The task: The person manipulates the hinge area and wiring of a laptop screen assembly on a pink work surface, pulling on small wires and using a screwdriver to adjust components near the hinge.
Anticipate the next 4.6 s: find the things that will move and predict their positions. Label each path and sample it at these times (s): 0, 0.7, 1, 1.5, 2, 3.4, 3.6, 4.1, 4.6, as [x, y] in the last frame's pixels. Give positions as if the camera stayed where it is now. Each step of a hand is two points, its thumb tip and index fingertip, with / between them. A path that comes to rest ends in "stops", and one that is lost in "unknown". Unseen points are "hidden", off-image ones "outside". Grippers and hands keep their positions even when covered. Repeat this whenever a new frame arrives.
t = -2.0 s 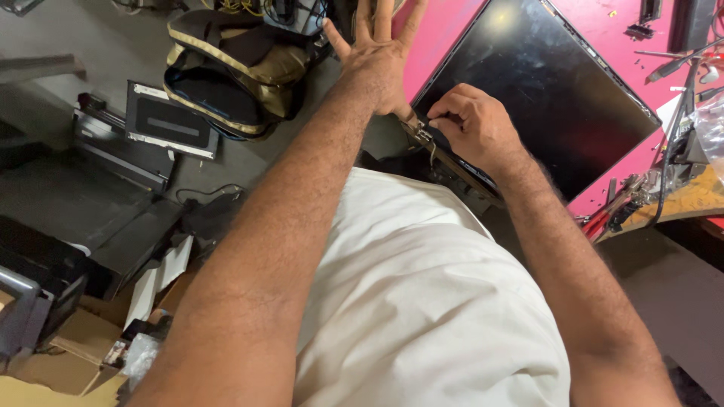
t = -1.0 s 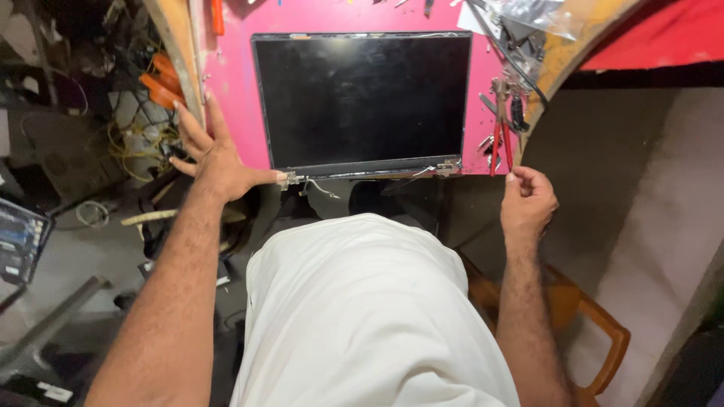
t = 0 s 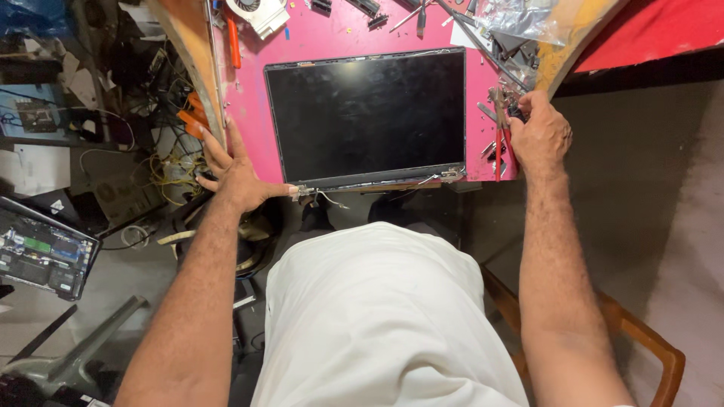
black-handled screwdriver: [515, 111] [497, 150] [335, 186] [307, 184] [314, 184] [284, 191] [285, 191] [281, 189] [280, 187]
right hand: [510, 118]/[526, 100] [511, 156]/[520, 148] [348, 192]/[342, 179] [320, 190]/[312, 177] [322, 191]/[318, 178] [293, 204]/[289, 195] stops

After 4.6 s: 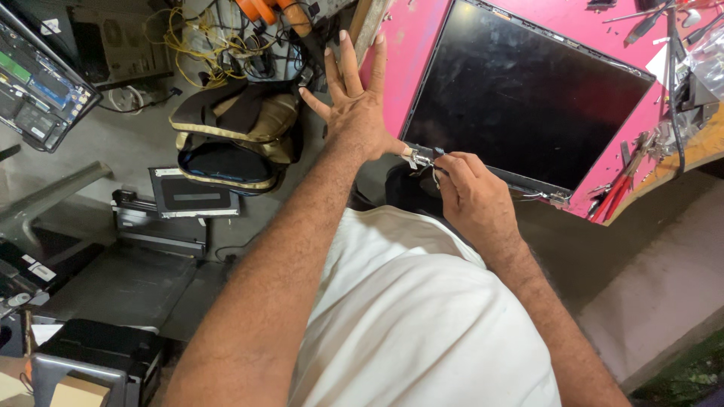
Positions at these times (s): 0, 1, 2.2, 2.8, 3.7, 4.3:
black-handled screwdriver: [438, 154] [435, 154] [436, 154] [435, 154] [420, 160] [426, 158]
right hand: [437, 174]/[439, 162] [436, 175]/[436, 163] [436, 176]/[437, 164] [435, 175]/[435, 163] [427, 168]/[424, 144] [426, 164]/[431, 125]

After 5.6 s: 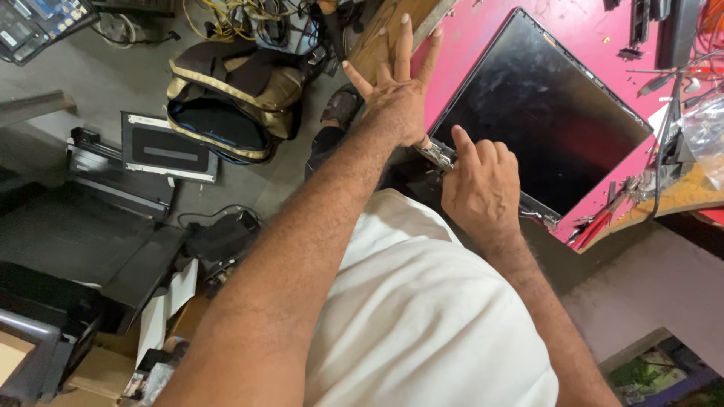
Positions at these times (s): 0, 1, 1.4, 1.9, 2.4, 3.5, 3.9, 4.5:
black-handled screwdriver: hidden hidden hidden hidden [452, 159] [501, 240] [482, 247] [483, 241]
left hand: [420, 145]/[436, 29] [422, 146]/[437, 29] [405, 136]/[434, 28] [420, 147]/[436, 30] [418, 152]/[432, 35] [412, 149]/[433, 29] stops
right hand: [455, 165]/[458, 126] [455, 157]/[463, 122] [457, 162]/[460, 131] [456, 161]/[460, 131] [453, 168]/[455, 144] [519, 242]/[515, 226] [497, 253]/[495, 239] [495, 243]/[494, 228]

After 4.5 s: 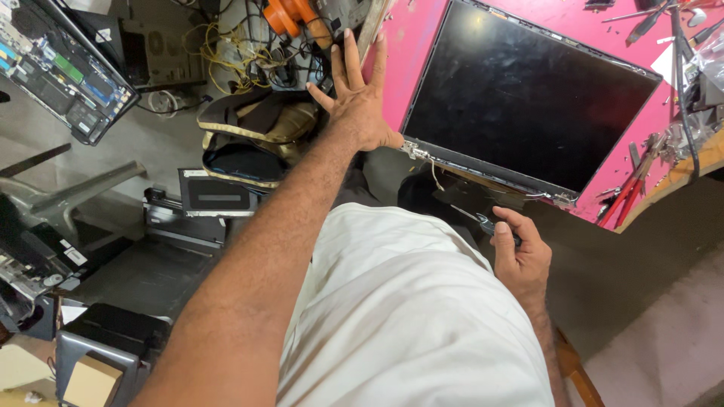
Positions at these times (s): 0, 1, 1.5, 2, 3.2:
black-handled screwdriver: [488, 225] [510, 247] [522, 243] [523, 261] [485, 270]
left hand: [399, 152]/[378, 35] [399, 133]/[378, 34] [392, 123]/[374, 31] [384, 122]/[372, 26] [368, 112]/[363, 9]
right hand: [500, 225]/[498, 210] [496, 242]/[504, 234] [508, 237]/[515, 229] [519, 259]/[527, 258] [487, 269]/[486, 261]

